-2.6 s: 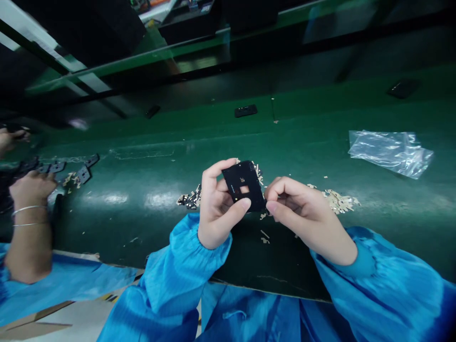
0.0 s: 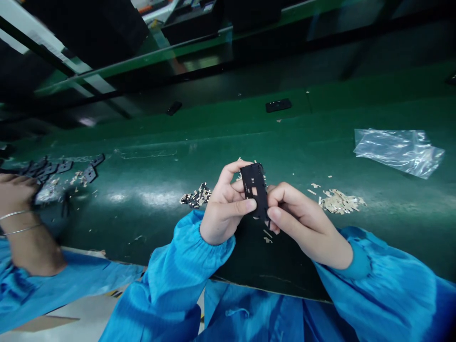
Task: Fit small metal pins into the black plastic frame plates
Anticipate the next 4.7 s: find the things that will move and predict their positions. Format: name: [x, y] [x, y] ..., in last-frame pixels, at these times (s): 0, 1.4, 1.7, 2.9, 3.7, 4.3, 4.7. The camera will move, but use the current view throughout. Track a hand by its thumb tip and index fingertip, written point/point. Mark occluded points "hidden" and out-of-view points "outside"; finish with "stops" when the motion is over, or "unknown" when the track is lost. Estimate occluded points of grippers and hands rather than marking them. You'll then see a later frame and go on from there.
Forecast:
black plastic frame plate: [255, 191] [251, 194] hidden [284, 125] [281, 75] stops
left hand: [261, 203]/[248, 166] [264, 198]/[254, 181] [259, 199]/[235, 170] [264, 143]/[250, 118] [237, 167]/[241, 160] [246, 184]/[248, 181] [248, 184]/[250, 175]
right hand: [268, 208]/[277, 219] [271, 205]/[270, 200] [283, 203]/[277, 211] [273, 183]/[278, 192] [272, 184]/[267, 186] [257, 178]/[254, 177] [257, 178]/[255, 180]

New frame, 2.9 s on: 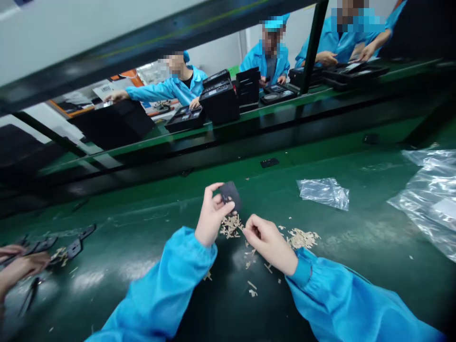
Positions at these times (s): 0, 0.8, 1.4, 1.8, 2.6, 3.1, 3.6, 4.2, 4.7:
black plastic frame plate: [231, 197] [225, 176] stops
small black and gold pin strip: hidden hidden hidden hidden [228, 222] [226, 225] [226, 228] [229, 232] [232, 234]
left hand: [234, 201]/[223, 184] [220, 220]/[223, 213] [229, 235]/[230, 232] [229, 235]/[230, 226] [223, 223]/[225, 228] [228, 227]/[229, 233] [227, 229]/[227, 236] [227, 234]/[228, 240] [229, 237]/[230, 243]
right hand: [245, 230]/[249, 237] [249, 231]/[246, 233] [238, 227]/[235, 227] [237, 228]/[236, 230] [234, 221]/[232, 226] [230, 227]/[228, 230] [230, 228]/[227, 234] [234, 231]/[233, 234] [236, 233]/[235, 238]

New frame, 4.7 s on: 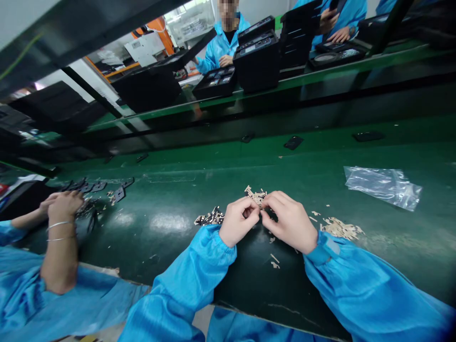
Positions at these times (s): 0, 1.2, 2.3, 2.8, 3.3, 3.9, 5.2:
black plastic frame plate: [247, 138] [247, 138] [247, 138] [272, 131] hidden [279, 160] [268, 166]
small black and gold pin strip: [261, 209] [269, 205] [286, 199] [289, 195] [290, 188] [294, 188] [291, 194]
left hand: [256, 211]/[257, 217] [254, 212]/[250, 215] [270, 148]/[267, 147] [271, 133]/[268, 133] [265, 175]/[258, 169] [276, 196]/[273, 190] [273, 197]/[269, 194]
right hand: [265, 209]/[263, 213] [272, 207]/[273, 214] [293, 198]/[292, 203] [296, 194]/[296, 199] [295, 183]/[300, 194] [302, 189]/[306, 197] [291, 188]/[296, 195]

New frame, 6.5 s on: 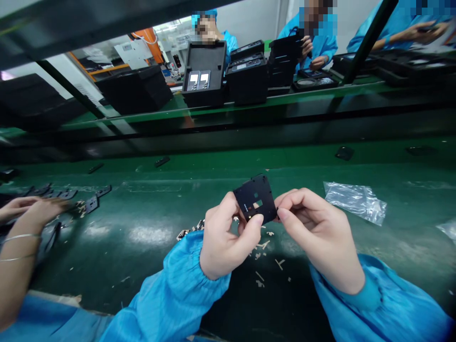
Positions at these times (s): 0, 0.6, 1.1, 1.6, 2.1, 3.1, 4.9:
black plastic frame plate: [256, 199] [255, 200] [252, 205] [255, 202] [262, 202] [262, 204] [262, 169]
small black and gold pin strip: [276, 215] [277, 217] [270, 226] [272, 233] [276, 235] hidden hidden
left hand: [258, 218]/[255, 214] [257, 215]/[259, 204] [252, 214]/[252, 209] [257, 209]/[251, 210] [266, 209]/[261, 208] [268, 208]/[272, 214] [220, 247]/[221, 239]
right hand: [280, 210]/[282, 216] [279, 216]/[284, 222] [276, 224]/[281, 233] [273, 220]/[276, 230] [276, 221]/[280, 236] [275, 213]/[274, 215] unknown

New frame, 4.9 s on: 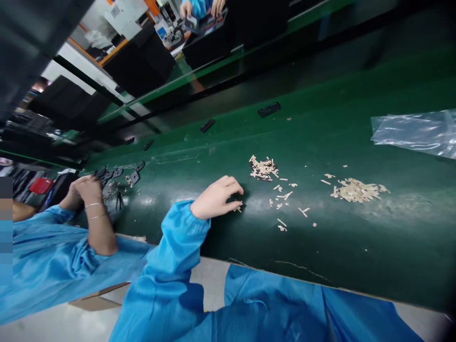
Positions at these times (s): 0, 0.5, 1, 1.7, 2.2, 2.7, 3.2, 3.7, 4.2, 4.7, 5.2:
small black and gold pin strip: hidden hidden hidden [241, 190] [265, 168] [275, 152] [275, 152] [274, 151] [274, 150] [275, 153] [278, 154]
left hand: [240, 201]/[242, 194] [239, 199]/[239, 202] [248, 177]/[253, 178] [239, 193]/[243, 193] [263, 174]/[262, 179] [272, 159]/[272, 163] [267, 155]/[270, 162] [271, 157]/[275, 164] [271, 155]/[273, 164] [270, 157]/[274, 164] [271, 158]/[277, 164]

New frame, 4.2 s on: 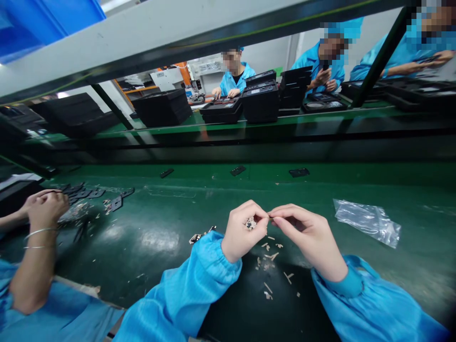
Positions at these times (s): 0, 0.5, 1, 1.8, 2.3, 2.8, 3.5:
small black and gold pin strip: [269, 216] [270, 218] [273, 220] [273, 222] [273, 222] [276, 228] [267, 221]
left hand: [267, 219]/[268, 227] [266, 221]/[269, 227] [267, 222]/[272, 229] [268, 224]/[273, 230] [268, 225]/[274, 229] [272, 229]/[275, 230] [261, 223]/[268, 228]
right hand: [275, 219]/[270, 221] [275, 219]/[276, 223] [276, 220]/[279, 225] [276, 220]/[278, 226] [277, 221]/[279, 227] [281, 224]/[282, 234] [285, 223]/[292, 242]

